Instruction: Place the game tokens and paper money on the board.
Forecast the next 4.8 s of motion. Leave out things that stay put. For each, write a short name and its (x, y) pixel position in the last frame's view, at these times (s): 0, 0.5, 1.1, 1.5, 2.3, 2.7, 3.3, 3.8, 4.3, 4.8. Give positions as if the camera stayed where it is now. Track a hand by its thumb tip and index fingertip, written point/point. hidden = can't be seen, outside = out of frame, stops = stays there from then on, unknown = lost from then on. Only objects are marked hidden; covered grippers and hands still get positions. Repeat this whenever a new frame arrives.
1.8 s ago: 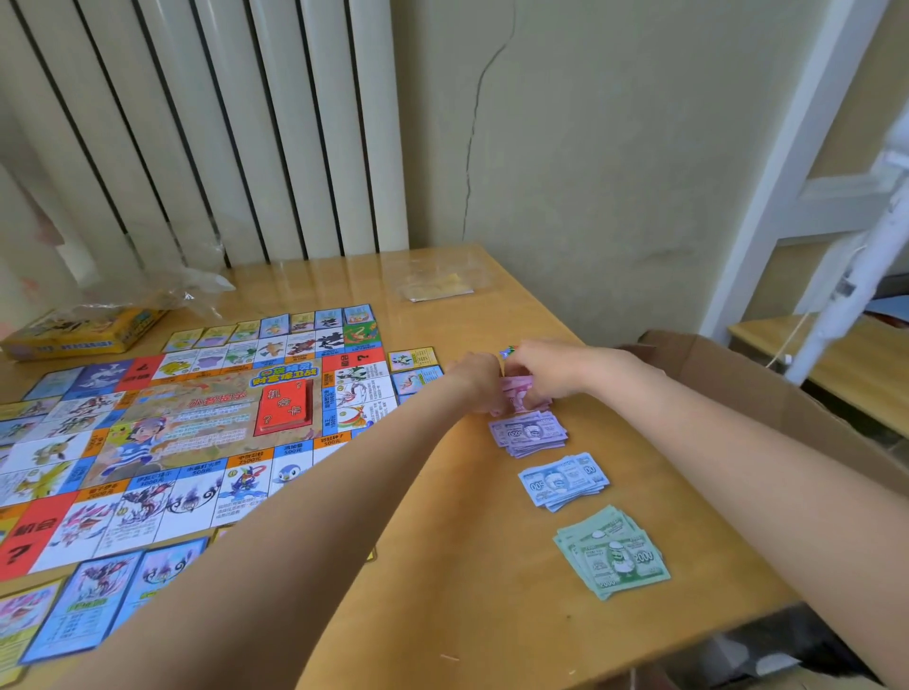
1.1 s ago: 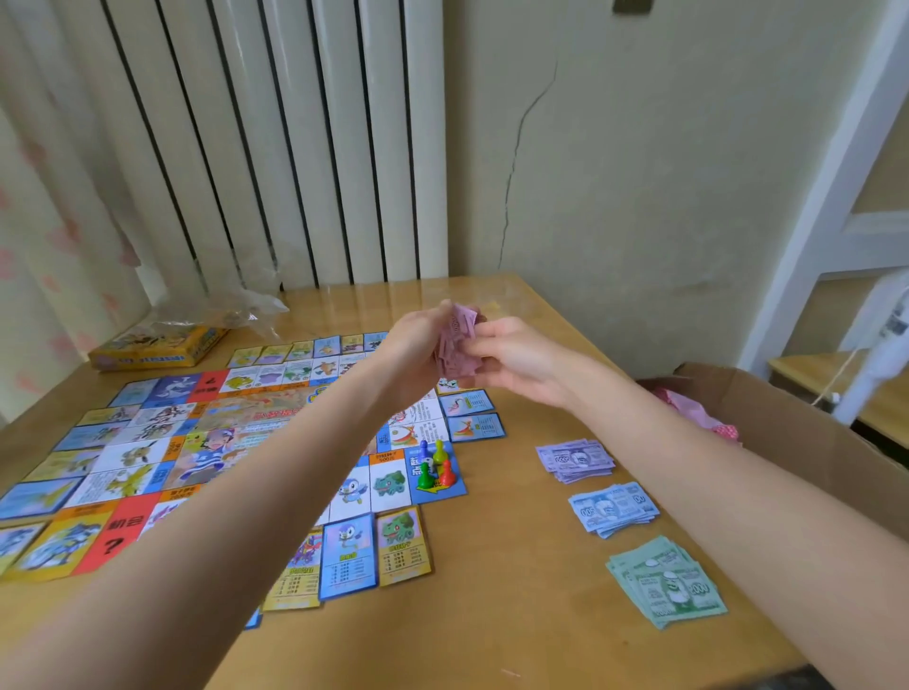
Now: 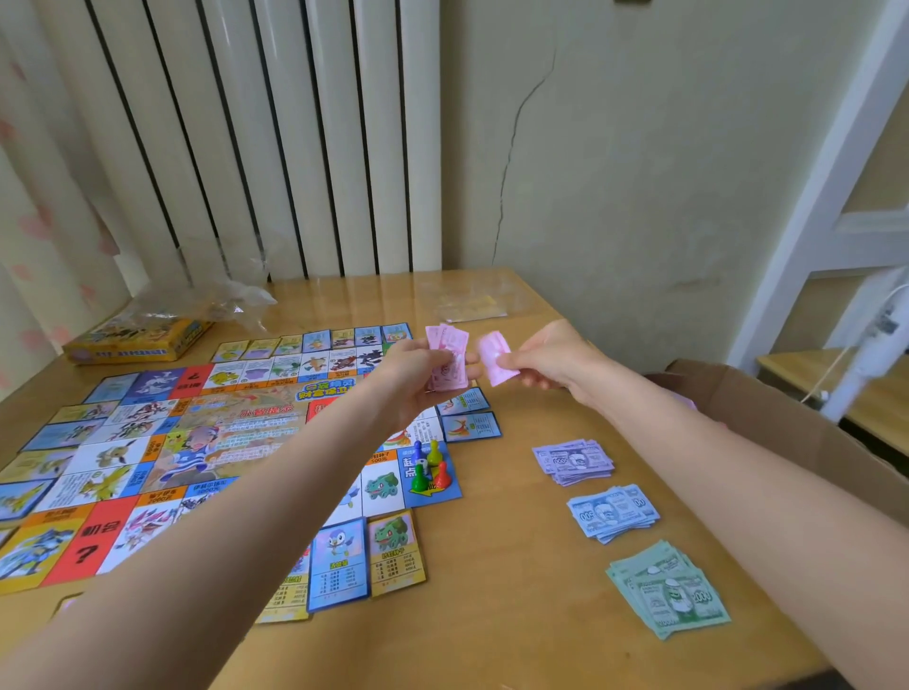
stack of pink play money: (447, 356) (420, 358) (305, 309) (215, 319) (165, 336) (143, 333) (81, 311) outside outside (97, 536)
pink play banknote: (497, 357) (521, 410) stops
pink play banknote: hidden hidden (324, 310) (361, 316) stops
pink play banknote: hidden hidden hidden hidden hidden hidden (97, 305) outside outside outside
yellow game box with clear plastic wrap: (139, 337) (139, 337) (139, 337) (139, 337) (141, 325) (142, 314) (147, 319) stops
left hand: (450, 356)/(461, 346) (421, 360)/(427, 347) (307, 309)/(311, 301) (217, 318)/(224, 312) (167, 330)/(166, 328) (146, 329)/(146, 325) (95, 309)/(96, 304) outside outside (124, 551)/(141, 547)
right hand: (496, 365)/(513, 372) (476, 363)/(502, 373) (336, 313)/(339, 293) (372, 313)/(376, 314) (215, 329)/(197, 302) (208, 327)/(187, 326) (124, 310)/(128, 306) outside outside (126, 560)/(109, 523)

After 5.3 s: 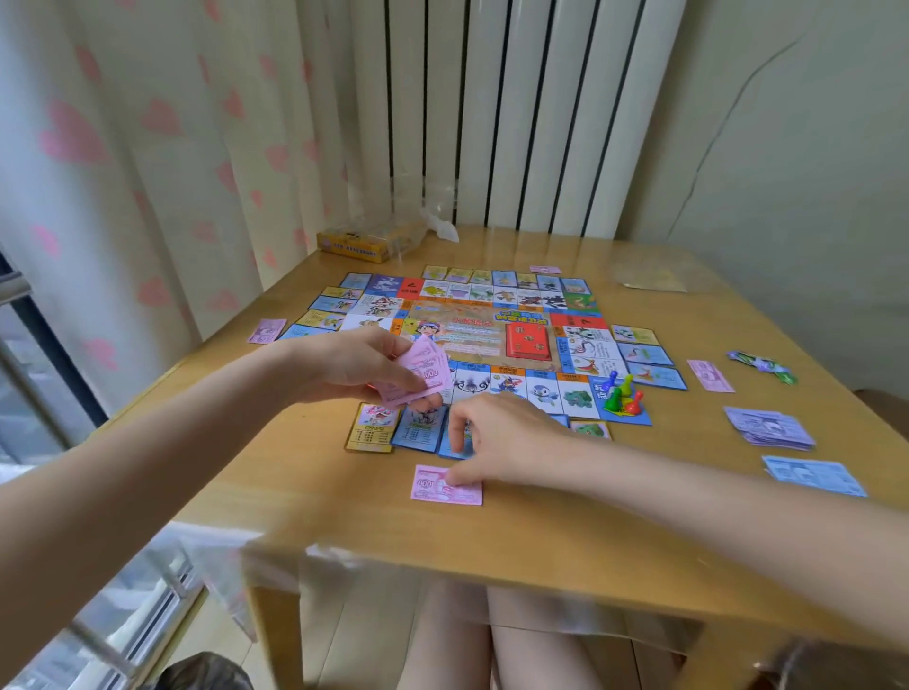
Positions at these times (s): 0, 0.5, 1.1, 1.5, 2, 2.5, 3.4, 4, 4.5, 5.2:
stack of pink play money: (420, 371) (522, 321) (633, 313) (765, 333) (817, 365) (800, 401) (810, 395) (810, 395) (810, 395) hidden
stack of purple play money: (770, 428) (770, 428) (770, 428) (770, 428) (770, 428) (770, 428) (781, 430) (714, 302) (630, 289) (578, 266)
purple play banknote: hidden hidden hidden hidden hidden hidden hidden (753, 308) (700, 333) (697, 332)
left hand: (424, 389)/(432, 384) (532, 344)/(538, 331) (636, 316)/(657, 316) (745, 340)/(777, 340) (811, 382)/(787, 362) (780, 427)/(734, 409) (784, 430)/(768, 402) (717, 292)/(718, 302) (638, 288)/(635, 288) (586, 273)/(583, 268)
right hand: (440, 473)/(455, 449) (537, 338)/(550, 341) (649, 301)/(646, 286) (776, 312)/(751, 311) (833, 363)/(816, 356) (828, 389)/(814, 387) (808, 367)/(793, 379) (733, 313)/(737, 304) (687, 330)/(679, 322) (591, 263)/(595, 255)

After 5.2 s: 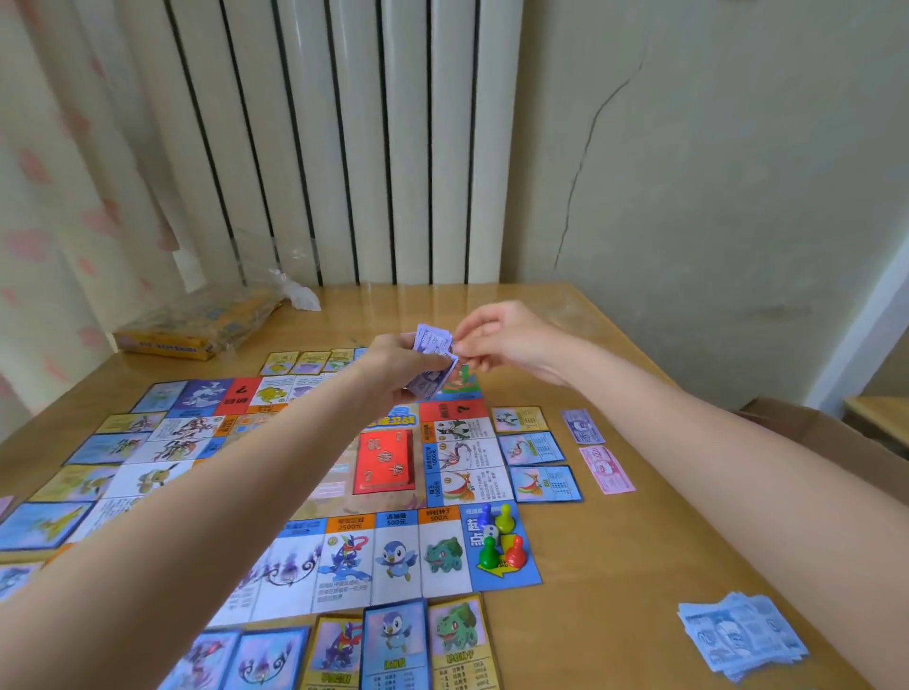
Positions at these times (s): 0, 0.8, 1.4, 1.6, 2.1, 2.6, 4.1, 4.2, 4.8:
stack of purple play money: (430, 360) (290, 327) (246, 336) (163, 344) outside outside outside outside (271, 649)
purple play banknote: hidden hidden hidden hidden (12, 473) (34, 469) stops
left hand: (447, 361)/(442, 355) (298, 324)/(303, 321) (261, 339)/(262, 334) (187, 347)/(190, 343) outside outside (258, 670)/outside (244, 645)/(260, 666) (305, 609)/(320, 618)
right hand: (449, 351)/(451, 340) (406, 318)/(400, 325) (268, 316)/(274, 328) (182, 339)/(185, 337) (36, 445)/(43, 435) (2, 381)/(12, 416) outside/(321, 681) outside (378, 596)/(380, 596)

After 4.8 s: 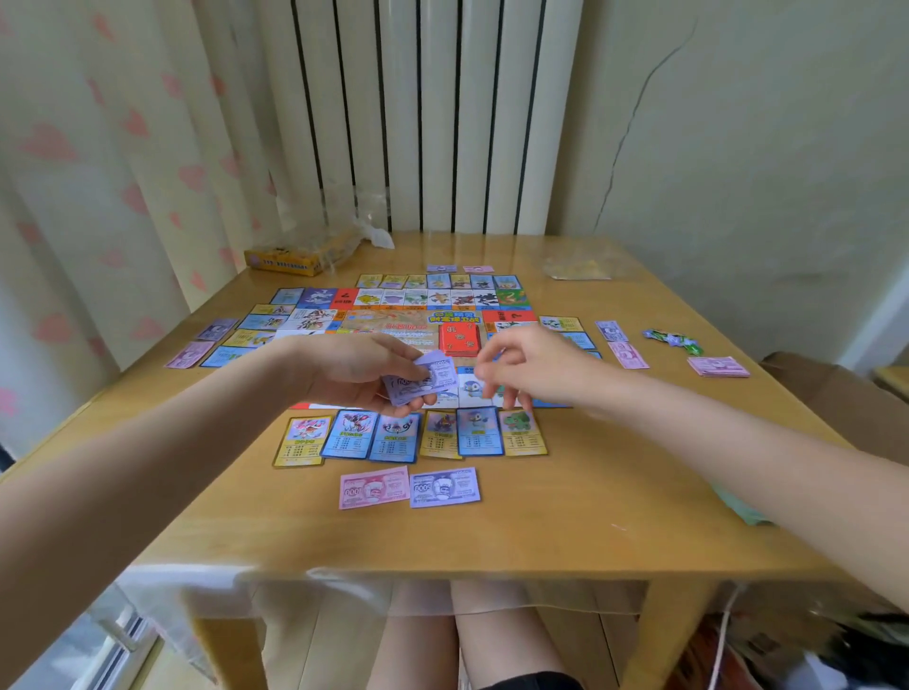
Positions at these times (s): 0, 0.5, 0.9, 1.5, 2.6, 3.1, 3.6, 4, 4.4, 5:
stack of purple play money: (422, 377) (575, 350) (706, 362) (737, 395) (752, 392) stops
stack of blue play money: (714, 436) (714, 436) (714, 436) (714, 436) (679, 355) (655, 367) (643, 370) (631, 353) (623, 353) (589, 316)
blue play banknote: hidden hidden hidden hidden (707, 442) (707, 442) (707, 442) (716, 447) (721, 447) (645, 350)
left hand: (431, 377)/(440, 381) (573, 353)/(585, 351) (696, 363)/(711, 367) (724, 417)/(691, 415) (693, 367)/(680, 356) (666, 377)/(665, 373) (651, 381)/(652, 373) (639, 360)/(642, 359) (637, 360)/(638, 360) (596, 290)/(604, 322)
right hand: (476, 368)/(475, 373) (587, 339)/(569, 324) (719, 355)/(700, 345) (776, 375)/(756, 366) (692, 307)/(682, 337) (706, 449)/(681, 425) (706, 448)/(688, 430) (700, 433)/(703, 430) (700, 441)/(701, 433) (651, 335)/(652, 328)

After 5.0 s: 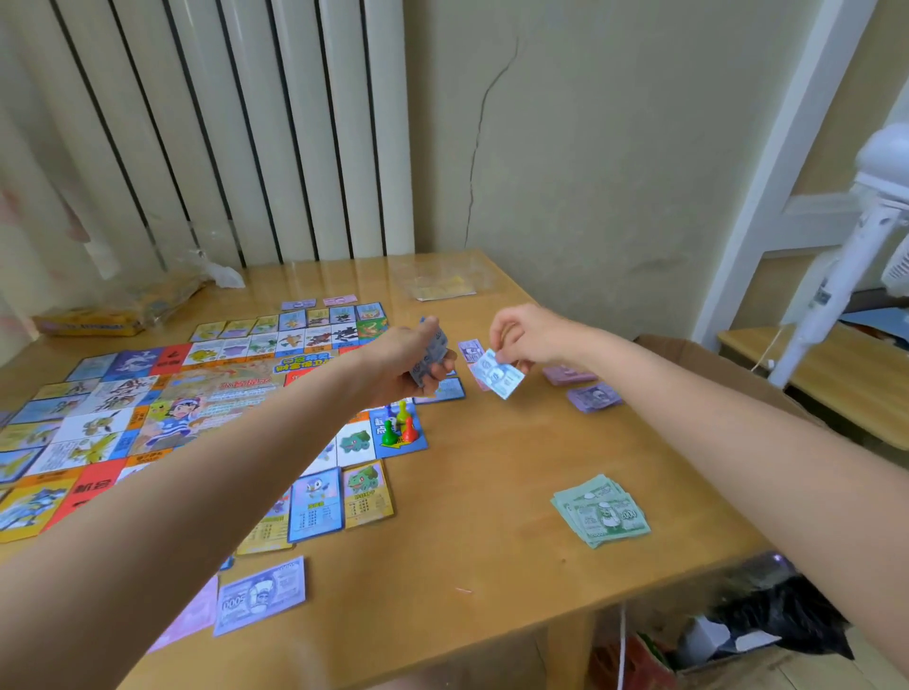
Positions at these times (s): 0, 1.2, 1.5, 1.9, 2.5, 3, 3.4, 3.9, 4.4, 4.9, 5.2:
stack of blue play money: (428, 351) (344, 316) (262, 302) (161, 317) (159, 336) outside outside outside (182, 387) (304, 445) (339, 424)
blue play banknote: (497, 373) (459, 327) stops
blue play banknote: hidden hidden hidden hidden hidden outside (4, 377) (12, 384) (19, 391) stops
blue play banknote: hidden hidden hidden hidden hidden hidden hidden hidden (179, 406) (355, 560) (355, 559)
left hand: (435, 321)/(449, 352) (350, 308)/(349, 303) (278, 297)/(280, 300) (142, 296)/(170, 307) (151, 322)/(166, 325) outside outside outside (187, 399)/(176, 404) (323, 431)/(313, 456) (349, 451)/(332, 447)
right hand: (500, 357)/(496, 351) (355, 292)/(354, 293) (281, 299)/(276, 286) (265, 282)/(262, 285) (230, 282)/(241, 297) (16, 339)/(27, 339) (16, 367)/(25, 356) outside (192, 415)/(192, 393) (365, 553)/(359, 542) (358, 423)/(331, 397)

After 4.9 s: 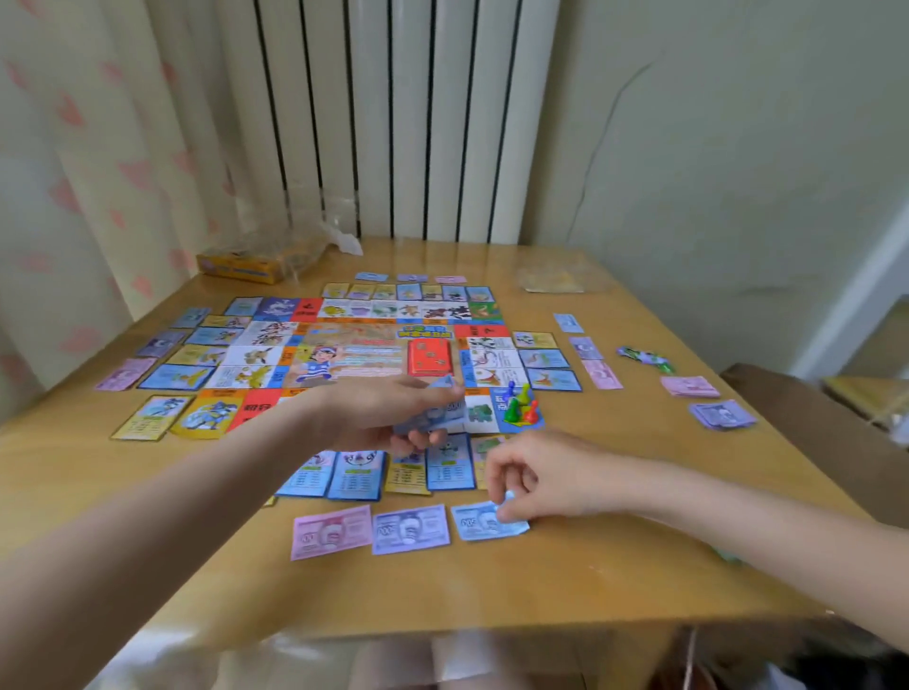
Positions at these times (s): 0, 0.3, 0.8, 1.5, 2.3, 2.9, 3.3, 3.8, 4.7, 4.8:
stack of blue play money: (433, 407) (467, 394) (560, 379) (735, 452) (736, 455) (736, 455) (736, 455) (736, 455) hidden hidden
stack of green play money: hidden (723, 530) (723, 530) (723, 530) (718, 514) (607, 358) (525, 332) (524, 323) (248, 248) (245, 251)
green play banknote: hidden hidden hidden hidden hidden (645, 388) (641, 419) (633, 409) hidden hidden
left hand: (470, 396)/(457, 417) (489, 419)/(480, 412) (601, 397)/(599, 397) (747, 469)/(707, 462) (729, 514)/(715, 489) (603, 359)/(615, 361) (530, 340)/(533, 332) (533, 338)/(532, 325) (256, 254)/(261, 250) (252, 256)/(255, 251)
right hand: (495, 516)/(497, 504) (506, 395)/(483, 366) (592, 373)/(575, 366) (792, 449)/(777, 432) (709, 424)/(693, 445) (641, 386)/(639, 362) (620, 410)/(615, 400) (562, 311)/(563, 319) (363, 254)/(359, 257) (355, 255)/(355, 257)

